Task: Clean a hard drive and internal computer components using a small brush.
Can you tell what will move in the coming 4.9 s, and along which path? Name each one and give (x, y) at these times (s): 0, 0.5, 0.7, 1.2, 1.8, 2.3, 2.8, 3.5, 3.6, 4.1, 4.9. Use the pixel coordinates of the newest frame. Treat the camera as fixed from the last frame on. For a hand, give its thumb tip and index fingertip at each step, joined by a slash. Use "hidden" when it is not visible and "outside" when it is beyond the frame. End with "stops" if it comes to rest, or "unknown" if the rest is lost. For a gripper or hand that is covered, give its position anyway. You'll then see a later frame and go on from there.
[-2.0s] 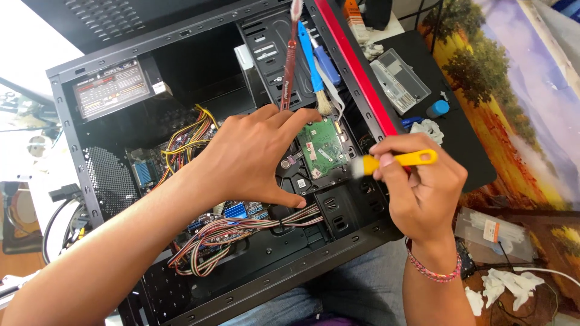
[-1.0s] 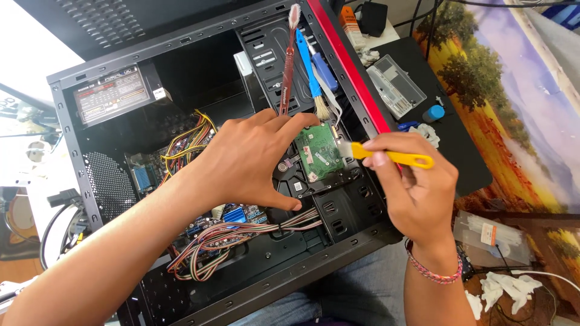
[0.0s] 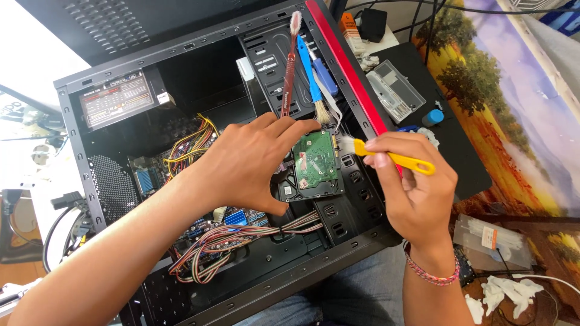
yellow-handled brush: (387, 156) (382, 153) (378, 148) (366, 154) (388, 158) (382, 176) (238, 181) (206, 178) (199, 175) (202, 152) (220, 183)
hard drive with green circuit board: (308, 166) (309, 164) (309, 165) (308, 165) (302, 174) (286, 197) (205, 203) (181, 201) (180, 204) (191, 211) (194, 211)
left hand: (280, 205)/(313, 122) (280, 204)/(314, 119) (278, 204)/(312, 119) (276, 205)/(313, 120) (263, 210)/(312, 130) (242, 228)/(297, 155) (205, 241)/(196, 153) (201, 238)/(171, 152) (201, 243)/(171, 158) (189, 257)/(182, 173) (199, 251)/(186, 169)
right hand: (379, 153)/(373, 146) (376, 153)/(369, 144) (377, 147)/(362, 140) (365, 154)/(354, 141) (392, 154)/(375, 151) (380, 165)/(365, 181) (226, 257)/(192, 154) (214, 223)/(164, 160) (205, 236)/(156, 161) (183, 152)/(179, 152) (203, 196)/(189, 187)

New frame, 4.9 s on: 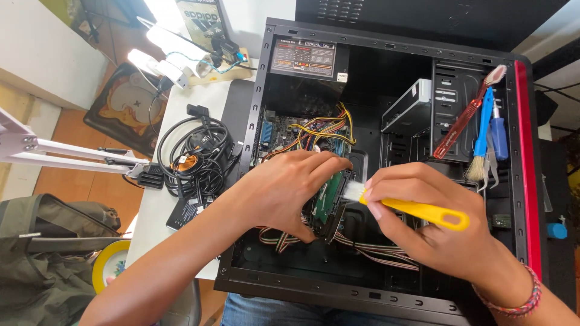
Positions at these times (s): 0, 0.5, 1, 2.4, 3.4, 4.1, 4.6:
yellow-handled brush: (406, 206) (424, 196) (482, 171) (438, 181) (446, 180) (446, 180) (455, 167)
hard drive with green circuit board: (328, 201) (335, 202) (367, 203) (385, 194) stops
left hand: (309, 236)/(345, 163) (309, 235)/(352, 163) (349, 242)/(385, 161) (366, 226)/(403, 164) (377, 233)/(411, 164) (375, 231)/(407, 168) (374, 232)/(416, 153)
right hand: (374, 204)/(374, 191) (391, 187)/(388, 176) (470, 162)/(443, 154) (423, 189)/(423, 180) (428, 187)/(426, 180) (426, 185)/(424, 180) (433, 168)/(433, 160)

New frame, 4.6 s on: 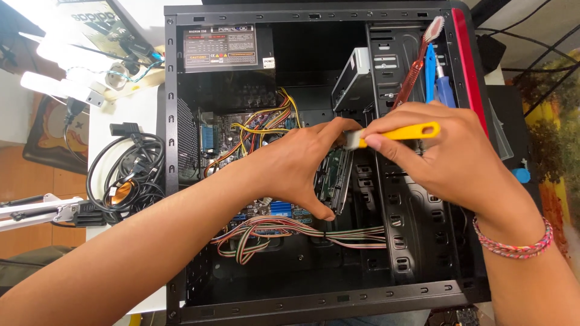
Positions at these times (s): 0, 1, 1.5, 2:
yellow-handled brush: (391, 136) (392, 135) (386, 156) (389, 152)
left hand: (330, 217)/(357, 128) (330, 218)/(359, 128) (329, 220)/(360, 127) (327, 219)/(356, 145)
right hand: (370, 140)/(371, 132) (372, 143)/(372, 135) (368, 168)/(365, 162) (368, 162)/(365, 163)

